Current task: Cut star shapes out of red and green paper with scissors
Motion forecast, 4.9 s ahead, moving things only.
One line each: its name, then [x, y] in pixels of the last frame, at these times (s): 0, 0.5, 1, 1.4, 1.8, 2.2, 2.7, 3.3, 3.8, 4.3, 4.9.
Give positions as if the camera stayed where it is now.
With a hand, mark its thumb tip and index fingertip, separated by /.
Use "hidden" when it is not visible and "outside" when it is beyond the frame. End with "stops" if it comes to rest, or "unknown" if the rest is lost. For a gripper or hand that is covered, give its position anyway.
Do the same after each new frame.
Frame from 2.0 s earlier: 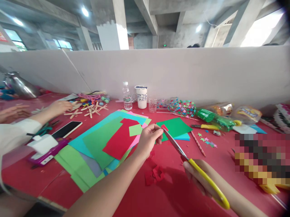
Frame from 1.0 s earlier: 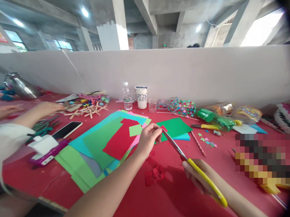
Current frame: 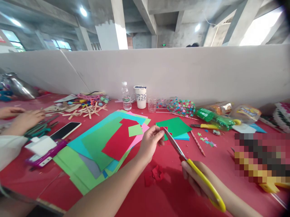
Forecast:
right hand: [180, 160]/[186, 179] [177, 162]/[188, 178] [177, 162]/[190, 178] [177, 163]/[187, 178] [176, 163]/[187, 178] [182, 165]/[189, 180] [185, 164]/[189, 180] [182, 162]/[191, 181] [179, 162]/[189, 178] stops

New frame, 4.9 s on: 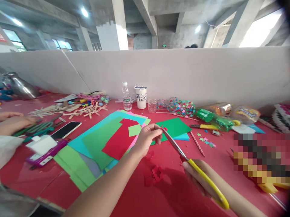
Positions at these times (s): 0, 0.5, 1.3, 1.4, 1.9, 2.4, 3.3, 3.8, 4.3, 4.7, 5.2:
yellow-handled scissors: [189, 161] [189, 160] [188, 160] [188, 160] [188, 160] [188, 160] [187, 160] [186, 160] [196, 147] stops
left hand: [162, 131]/[160, 133] [162, 131]/[160, 133] [164, 131]/[163, 134] [164, 132]/[163, 134] [164, 133]/[162, 136] [165, 133]/[163, 136] [164, 132]/[163, 136] [164, 133]/[163, 135] [178, 159]/[180, 162] [175, 153]/[176, 156] [164, 142]/[162, 145]
right hand: [179, 161]/[190, 179] [179, 161]/[192, 179] [181, 160]/[186, 177] [182, 161]/[187, 178] [181, 161]/[186, 178] [179, 161]/[188, 177] [177, 161]/[188, 178] [177, 160]/[187, 177] [188, 147]/[191, 160] [187, 147]/[192, 159] [188, 145]/[192, 156]

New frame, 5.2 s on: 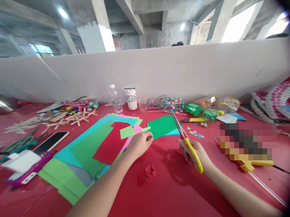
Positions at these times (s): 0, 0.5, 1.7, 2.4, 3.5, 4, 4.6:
yellow-handled scissors: [185, 140] [185, 140] [183, 141] [185, 141] [185, 147] [177, 153] [178, 154]
small red paper square: hidden hidden [158, 146] [163, 148] [167, 142] [152, 128] [152, 127]
left hand: [154, 140]/[154, 144] [154, 146]/[155, 148] [160, 149]/[162, 147] [162, 151]/[162, 147] [167, 144]/[164, 149] [153, 130]/[152, 136] [152, 130]/[152, 136]
right hand: [177, 140]/[182, 151] [177, 141]/[182, 151] [176, 143]/[184, 153] [177, 144]/[185, 152] [174, 150]/[183, 157] [170, 158]/[183, 169] [170, 158]/[177, 169]

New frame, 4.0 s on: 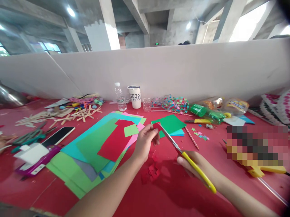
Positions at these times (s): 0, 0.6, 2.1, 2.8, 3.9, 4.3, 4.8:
right hand: [175, 158]/[188, 169] [175, 158]/[182, 170] [174, 156]/[183, 170] [175, 156]/[187, 171] [177, 155]/[182, 170] stops

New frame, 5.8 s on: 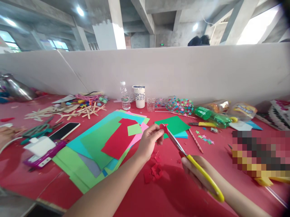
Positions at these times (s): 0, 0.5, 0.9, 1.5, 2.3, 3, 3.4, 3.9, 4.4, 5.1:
small red paper square: [164, 128] [163, 128] [159, 125] [159, 125] [160, 126] [158, 126] [158, 126] [159, 126] [161, 126] [164, 128]
left hand: [164, 130]/[160, 136] [161, 129]/[158, 133] [163, 128]/[162, 131] [160, 127]/[161, 130] [161, 128]/[162, 131] [161, 127]/[161, 131] [160, 127]/[161, 130] [160, 127]/[161, 130] [161, 127]/[159, 131] [165, 130]/[163, 134]

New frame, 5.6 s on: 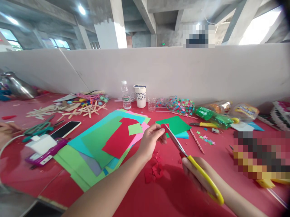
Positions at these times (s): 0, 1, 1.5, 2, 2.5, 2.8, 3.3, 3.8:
small red paper square: [165, 127] [160, 125] stops

